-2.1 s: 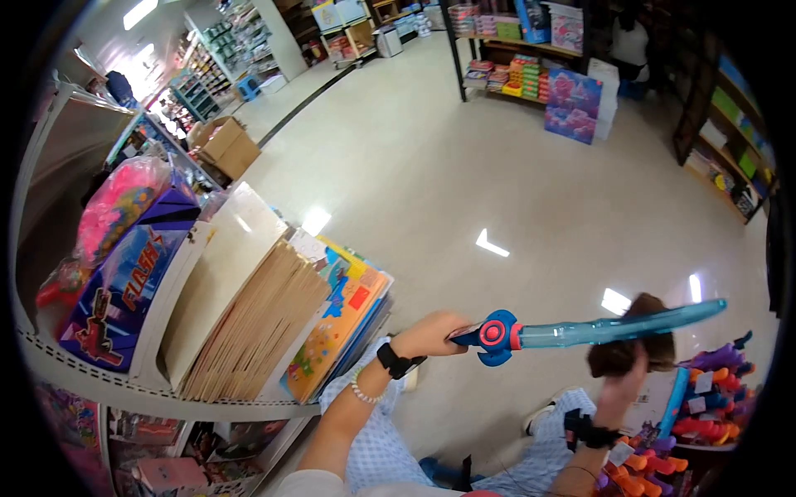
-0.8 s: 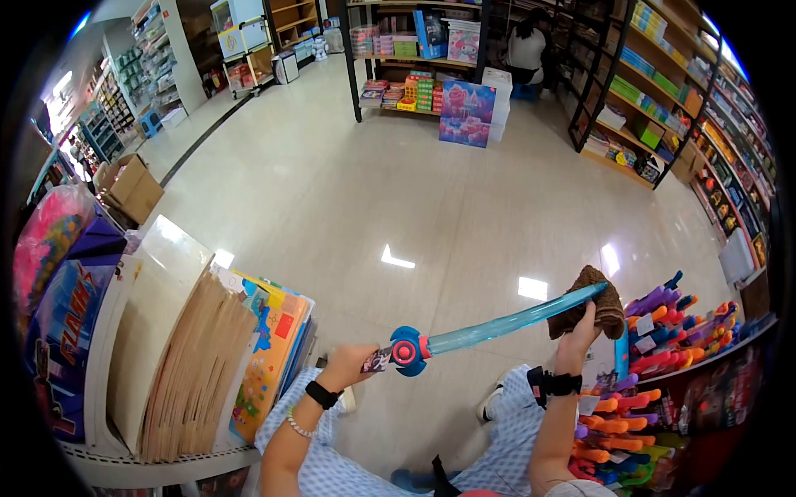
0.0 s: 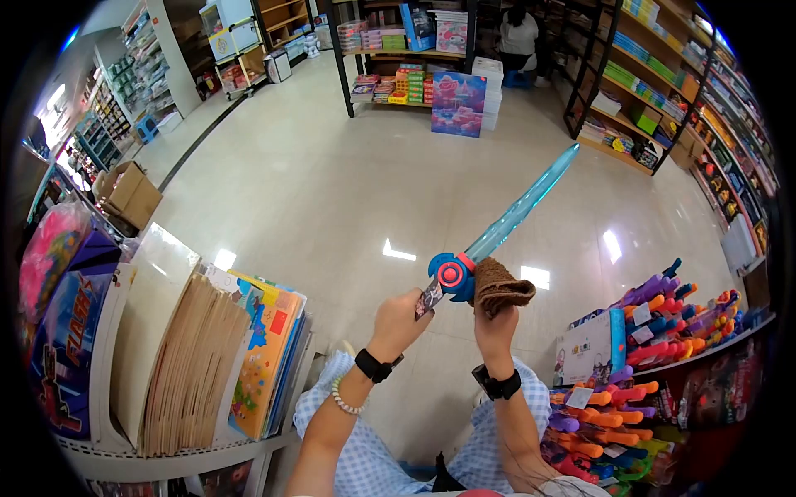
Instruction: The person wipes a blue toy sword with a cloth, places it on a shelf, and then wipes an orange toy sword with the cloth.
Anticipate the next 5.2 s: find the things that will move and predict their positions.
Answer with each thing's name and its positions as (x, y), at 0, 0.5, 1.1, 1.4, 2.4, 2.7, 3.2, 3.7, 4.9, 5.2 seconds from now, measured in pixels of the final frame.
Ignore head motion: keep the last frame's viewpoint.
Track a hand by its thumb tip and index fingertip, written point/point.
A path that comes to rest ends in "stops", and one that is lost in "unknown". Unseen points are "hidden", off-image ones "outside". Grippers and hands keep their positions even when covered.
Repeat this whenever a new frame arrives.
blue toy sword: (491, 237) (496, 288) (464, 309) (469, 287) (485, 295) (479, 281) (511, 240) (507, 315) (574, 259) (587, 415)
brown cloth: (500, 287) (557, 288) (576, 290) (441, 325) (600, 294) (530, 293) (527, 292) (589, 294) (605, 361) (584, 479)
left hand: (428, 307)/(417, 305) (411, 344)/(403, 336) (373, 352)/(366, 347) (374, 340)/(369, 334) (372, 306)/(373, 303) (383, 306)/(384, 305) (439, 330)/(429, 325) (432, 394)/(432, 385) (471, 369)/(471, 348) (531, 478)/(536, 445)
right hand: (479, 294)/(485, 283) (539, 287)/(548, 281) (554, 286)/(570, 283) (456, 326)/(450, 294) (583, 287)/(593, 285) (511, 297)/(530, 280) (507, 293)/(519, 281) (576, 288)/(589, 281) (585, 385)/(607, 356) (563, 487)/(598, 464)

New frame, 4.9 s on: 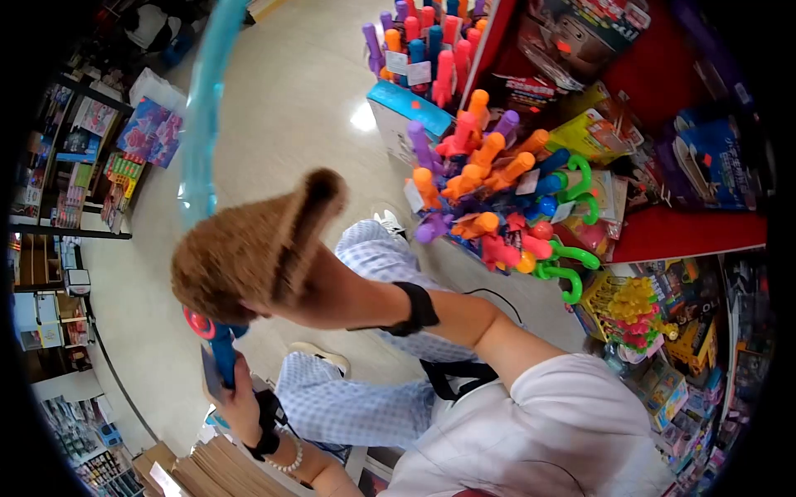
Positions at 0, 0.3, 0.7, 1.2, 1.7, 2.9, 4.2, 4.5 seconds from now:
blue toy sword: (198, 186) (363, 262) (523, 245) (538, 184) (529, 141) hidden hidden hidden
brown cloth: (249, 252) (442, 328) (499, 295) (619, 248) (631, 227) (593, 228) (183, 352) (161, 302)
orange toy sword: hidden hidden hidden hidden hidden (497, 159) (170, 280) (139, 254)
left hand: (237, 356)/(225, 343) (301, 430)/(269, 403) (422, 403)/(408, 355) (518, 175)/(517, 151) (535, 147)/(536, 117) (474, 181)/(468, 168) (236, 393)/(210, 382) (209, 334)/(189, 309)
right hand: (254, 302)/(242, 250) (416, 365)/(418, 316) (495, 326)/(489, 275) (610, 266)/(591, 228) (649, 232)/(635, 209) (603, 227)/(593, 204) (199, 392)/(175, 354) (166, 335)/(150, 286)

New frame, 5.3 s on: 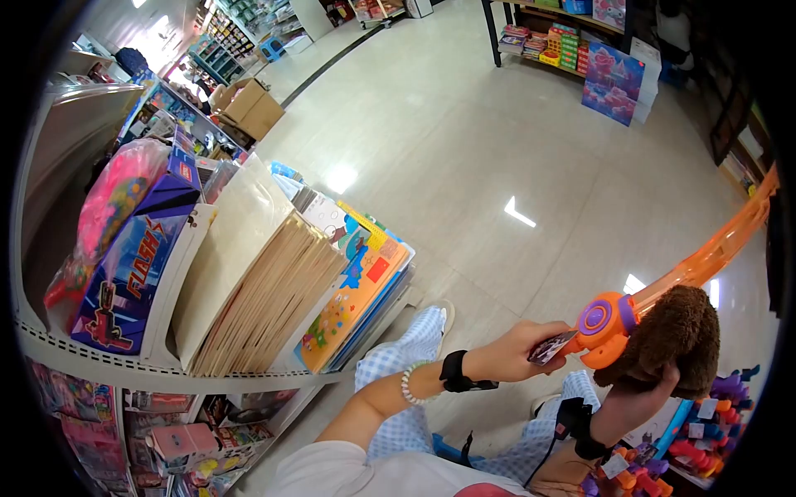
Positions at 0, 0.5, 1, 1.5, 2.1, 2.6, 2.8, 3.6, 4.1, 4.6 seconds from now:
brown cloth: (669, 339) (673, 349) (649, 335) (656, 330) (647, 283) (628, 287) (557, 255) (554, 250) (555, 251) (610, 270)
orange toy sword: (659, 290) (663, 294) (645, 258) (659, 260) (659, 242) (626, 227) (642, 244) (642, 235) (645, 237) (592, 188)
left hand: (559, 360)/(576, 337) (567, 356)/(589, 330) (558, 328)/(572, 290) (517, 311)/(545, 268) (489, 328)/(542, 315) (553, 333)/(543, 292) (558, 338)/(545, 307) (559, 326)/(541, 312) (547, 326)/(545, 314) (536, 286)/(543, 261)
right hand: (670, 359)/(662, 335) (671, 372)/(663, 349) (650, 354)/(639, 347) (655, 343)/(645, 320) (626, 283)/(615, 271) (590, 285)/(593, 267) (582, 289)/(579, 269) (573, 293)/(561, 281) (586, 287)/(567, 280) (619, 280)/(599, 250)

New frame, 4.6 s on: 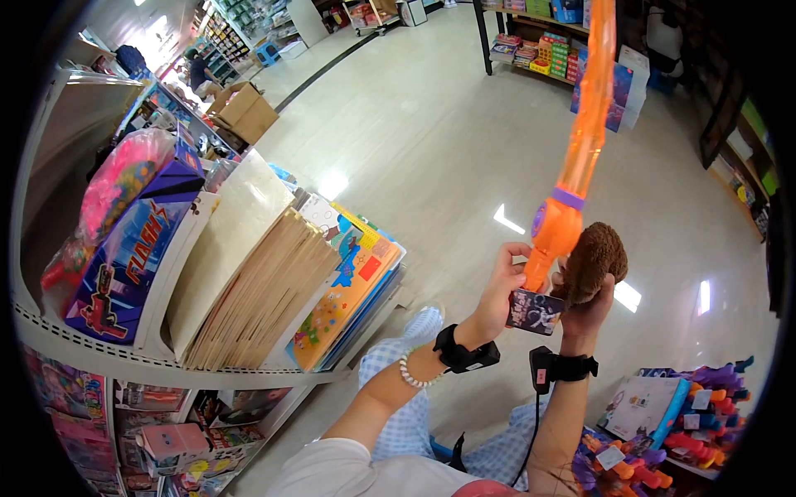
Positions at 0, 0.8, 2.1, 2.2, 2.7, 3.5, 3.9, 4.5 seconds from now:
brown cloth: (595, 260) (608, 267) (617, 301) (621, 303) (625, 306) (608, 297) (617, 299) (619, 297)
orange toy sword: (573, 180) (593, 201) (615, 233) (617, 236) (622, 241) (597, 236) (618, 242) (614, 243)
left hand: (524, 271)/(529, 249) (554, 304)/(546, 271) (550, 326)/(558, 289) (549, 327)/(558, 289) (546, 338)/(566, 293) (562, 307)/(562, 282) (561, 322)/(567, 291) (531, 347)/(570, 311)
right hand: (604, 268)/(583, 241) (610, 275)/(589, 249) (619, 289)/(598, 264) (619, 291)/(600, 266) (614, 297)/(597, 270) (621, 312)/(599, 266) (627, 314)/(607, 278) (627, 300)/(607, 277)

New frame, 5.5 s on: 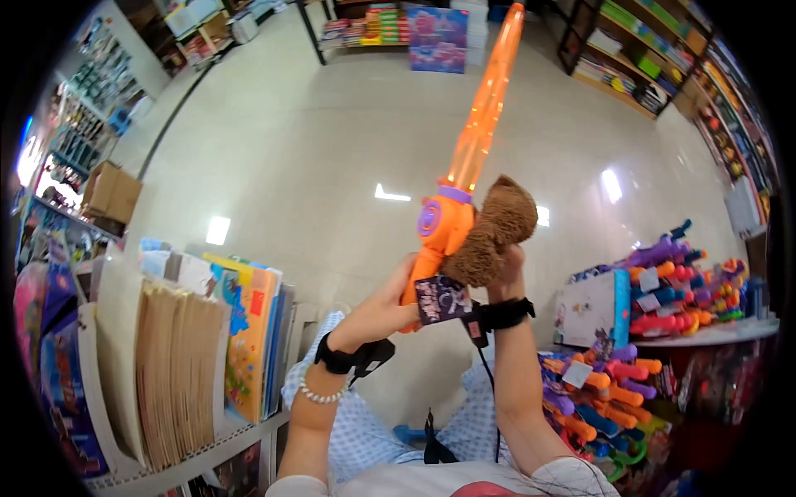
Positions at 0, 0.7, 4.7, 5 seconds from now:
brown cloth: (495, 230) (469, 220) hidden hidden
orange toy sword: (463, 174) (430, 149) (461, 193) (441, 195)
left hand: (439, 300)/(438, 255) (438, 262)/(437, 238) (405, 272)/(447, 318) (407, 270)/(450, 315)
right hand: (500, 253)/(475, 208) (484, 214)/(451, 197) unknown

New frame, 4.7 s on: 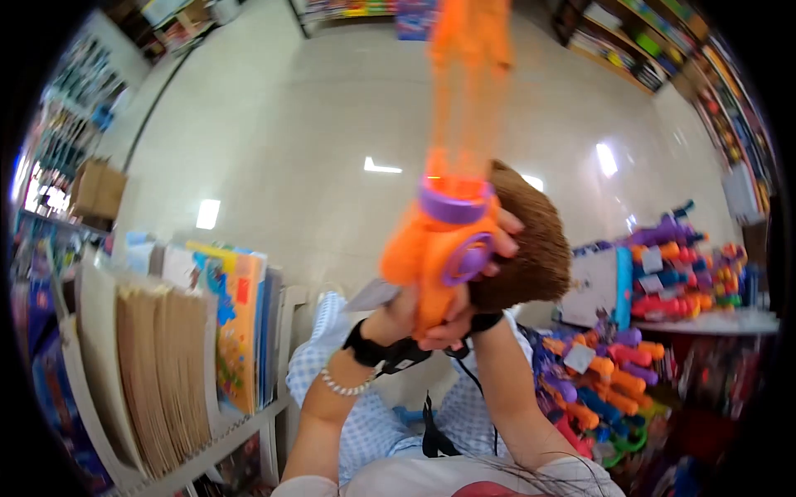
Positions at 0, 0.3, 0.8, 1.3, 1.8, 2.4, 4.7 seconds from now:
orange toy sword: (458, 168) (434, 169) (439, 175) (437, 173) (445, 175) (446, 165) (434, 163)
left hand: (392, 265)/(443, 314) (394, 263)/(447, 310) (398, 262)/(450, 316) (400, 261)/(456, 322) (392, 258)/(463, 316) (408, 260)/(469, 315) unknown

